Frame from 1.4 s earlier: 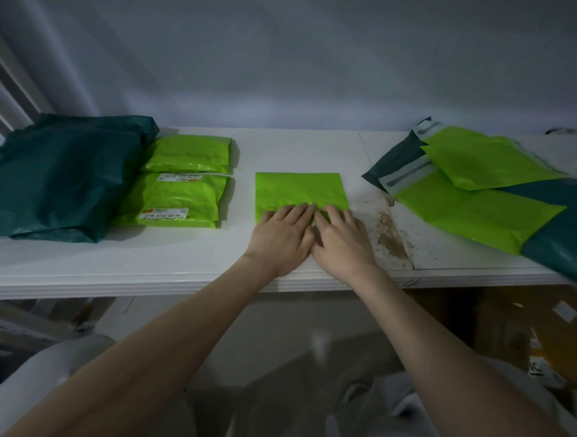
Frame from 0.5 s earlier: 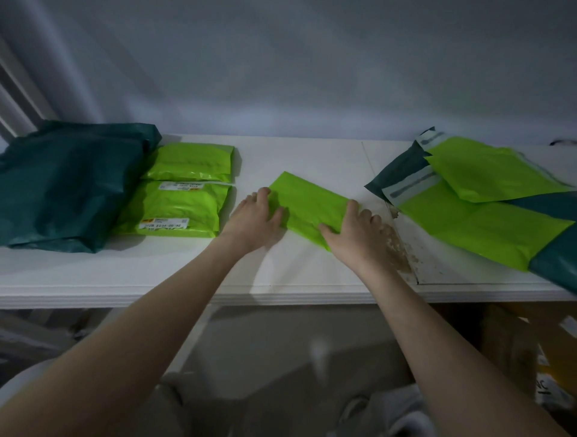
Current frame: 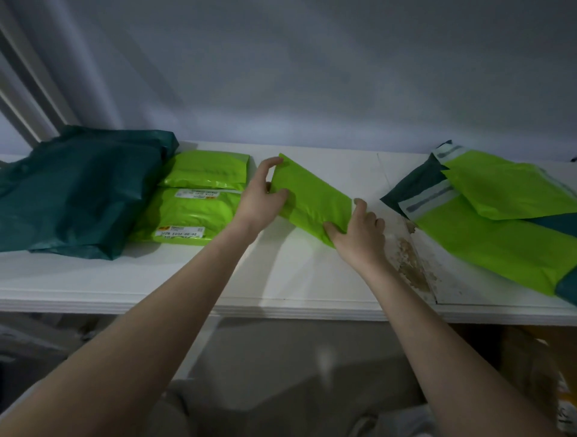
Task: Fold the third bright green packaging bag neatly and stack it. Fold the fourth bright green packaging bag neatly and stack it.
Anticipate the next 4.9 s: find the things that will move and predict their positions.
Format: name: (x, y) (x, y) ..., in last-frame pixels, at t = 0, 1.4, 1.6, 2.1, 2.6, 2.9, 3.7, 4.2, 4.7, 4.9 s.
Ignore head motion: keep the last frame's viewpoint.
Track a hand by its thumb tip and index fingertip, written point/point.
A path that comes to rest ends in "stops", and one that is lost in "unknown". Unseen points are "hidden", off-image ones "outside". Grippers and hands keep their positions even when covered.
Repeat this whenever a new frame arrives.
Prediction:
bright green packaging bag: (311, 199) (206, 163) stops
bright green packaging bag: (491, 241) (491, 241) (491, 241) (491, 241) (491, 241) (491, 241) (404, 219) (337, 211) (317, 215) (313, 208)
left hand: (287, 192)/(287, 161) (187, 159)/(182, 147) (184, 162)/(179, 151) (210, 138)/(207, 118) (352, 155)/(347, 132) (414, 196)/(402, 174) (462, 230)/(443, 224) (351, 191)/(347, 175) (294, 191)/(292, 155) (285, 192)/(276, 156)
right hand: (327, 222)/(356, 200) (216, 173)/(238, 171) (213, 174)/(234, 165) (251, 162)/(268, 140) (403, 171)/(422, 149) (486, 214)/(510, 195) (507, 235)/(519, 238) (410, 194)/(408, 203) (366, 184)/(368, 182) (356, 196)/(370, 175)

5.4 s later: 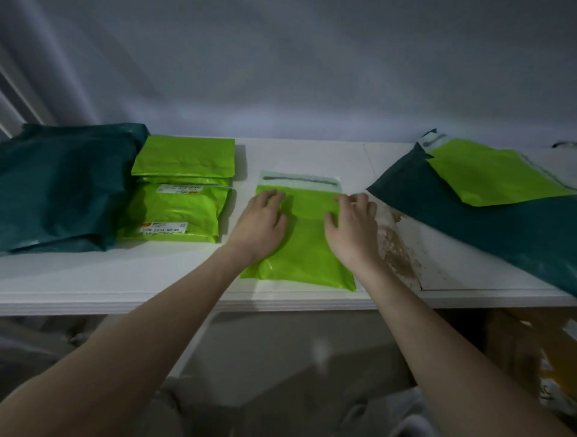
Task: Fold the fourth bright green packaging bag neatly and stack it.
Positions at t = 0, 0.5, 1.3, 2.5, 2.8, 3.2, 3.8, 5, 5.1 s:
bright green packaging bag: (302, 232) (296, 232) (296, 229) (303, 233) (304, 234) (310, 219) (312, 222) stops
left hand: (284, 212)/(280, 191) (293, 235)/(296, 212) (294, 234)/(285, 201) (278, 198)/(267, 170) (277, 203)/(257, 188) (271, 190)/(271, 189) (265, 180)/(274, 186) (296, 226)/(276, 204) (296, 227)/(275, 204)
right hand: (330, 212)/(337, 199) (294, 236)/(300, 209) (296, 227)/(312, 206) (328, 201)/(342, 183) (327, 223)/(351, 199) (347, 210)/(350, 215) (372, 189)/(349, 197) (338, 229)/(345, 199) (339, 229)/(347, 198)

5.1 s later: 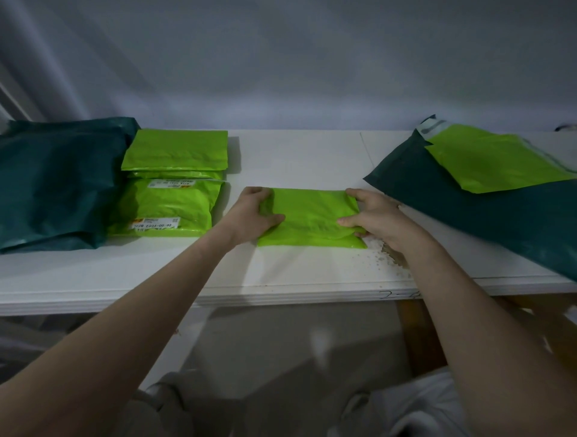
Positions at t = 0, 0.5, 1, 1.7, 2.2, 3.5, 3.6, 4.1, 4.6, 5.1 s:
bright green packaging bag: (310, 217) (312, 217) (315, 216) (311, 216) (307, 217) (308, 216) (304, 206) (295, 170) (262, 171) (205, 185)
left hand: (292, 220)/(270, 196) (291, 216)/(270, 191) (279, 199)/(259, 170) (294, 209)/(290, 188) (301, 208)/(290, 186) (266, 184)/(271, 174) (259, 171)/(266, 163) (236, 147)/(250, 152) (225, 148)/(210, 141) (170, 163)/(167, 144)
right hand: (335, 220)/(343, 189) (336, 219)/(343, 181) (347, 181)/(350, 186) (298, 206)/(296, 188) (305, 207)/(313, 183) (345, 210)/(343, 209) (346, 192)/(349, 189) (363, 153)/(349, 169) (298, 185)/(321, 164) (249, 191)/(251, 157)

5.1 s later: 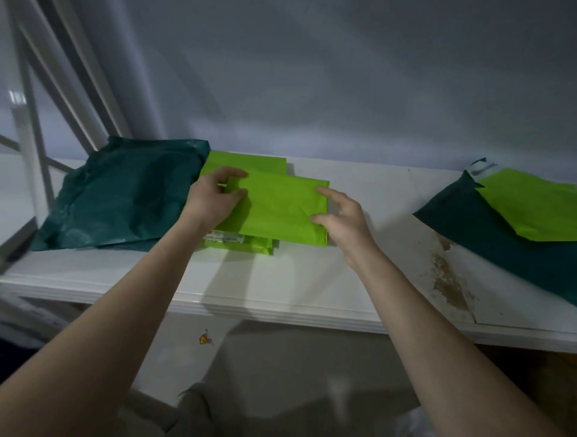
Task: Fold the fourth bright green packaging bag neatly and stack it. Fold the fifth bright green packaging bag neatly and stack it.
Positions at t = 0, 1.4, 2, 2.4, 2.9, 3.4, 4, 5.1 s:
bright green packaging bag: (275, 207) (235, 217) (242, 217) stops
bright green packaging bag: (536, 211) (536, 211) (536, 211) (536, 211) (536, 211) (536, 211) outside (359, 192)
left hand: (245, 185)/(245, 168) (230, 213)/(223, 193) (249, 193)/(240, 168) (341, 180)/(333, 147) (483, 186)/(470, 174) (547, 250)/(549, 206) outside/(561, 234) (329, 183)/(325, 181)
right hand: (310, 216)/(315, 185) (239, 219)/(252, 196) (285, 198)/(296, 174) (380, 190)/(400, 147) (562, 207)/outside (570, 228)/outside (573, 206)/(563, 209) (382, 196)/(380, 192)

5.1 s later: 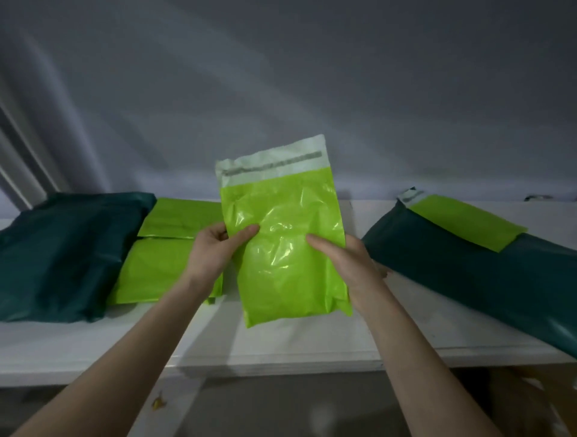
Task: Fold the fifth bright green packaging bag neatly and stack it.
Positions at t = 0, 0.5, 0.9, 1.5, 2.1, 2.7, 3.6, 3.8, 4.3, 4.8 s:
bright green packaging bag: (284, 236) (296, 269) (302, 263) (305, 271) (305, 287) (299, 285) (302, 287) (306, 287) (304, 290) (312, 280)
left hand: (257, 228)/(255, 226) (263, 238)/(261, 237) (277, 261)/(274, 257) (278, 265)/(276, 260) (295, 286)/(291, 274) (290, 296)/(286, 268) (293, 269)/(281, 245) (273, 255)/(268, 235) (268, 264)/(254, 250) (263, 262)/(263, 265)
right hand: (306, 238)/(304, 234) (313, 262)/(313, 258) (320, 255)/(319, 252) (314, 270)/(319, 251) (311, 277)/(316, 262) (293, 293)/(308, 263) (307, 272)/(314, 249) (325, 258)/(334, 238) (344, 277)/(348, 259) (345, 260)/(341, 259)

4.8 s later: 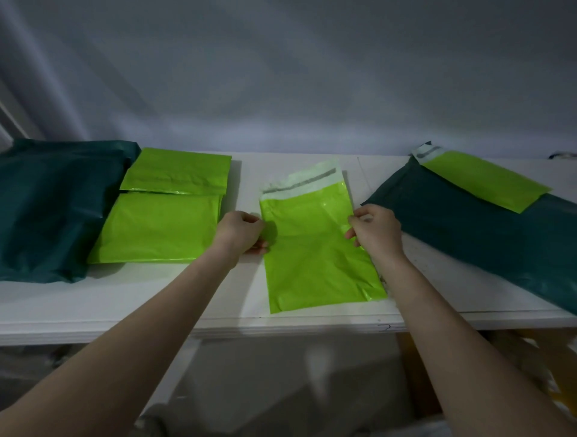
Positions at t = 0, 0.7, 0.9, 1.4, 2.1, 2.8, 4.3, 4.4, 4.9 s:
bright green packaging bag: (314, 241) (314, 227) (316, 229) (321, 251) (318, 245) (316, 246) (308, 246) stops
left hand: (261, 221)/(262, 224) (262, 212)/(278, 214) (257, 203)/(276, 215) (284, 222)/(285, 228) (286, 223)/(275, 205) (291, 234)/(280, 209) (302, 245)/(297, 219) stops
right hand: (352, 220)/(348, 218) (362, 210)/(351, 203) (361, 203)/(348, 210) (362, 213)/(354, 221) (350, 235)/(349, 213) (350, 235)/(344, 212) (308, 237)/(309, 212) (307, 238)/(307, 212) (306, 236)/(311, 209)

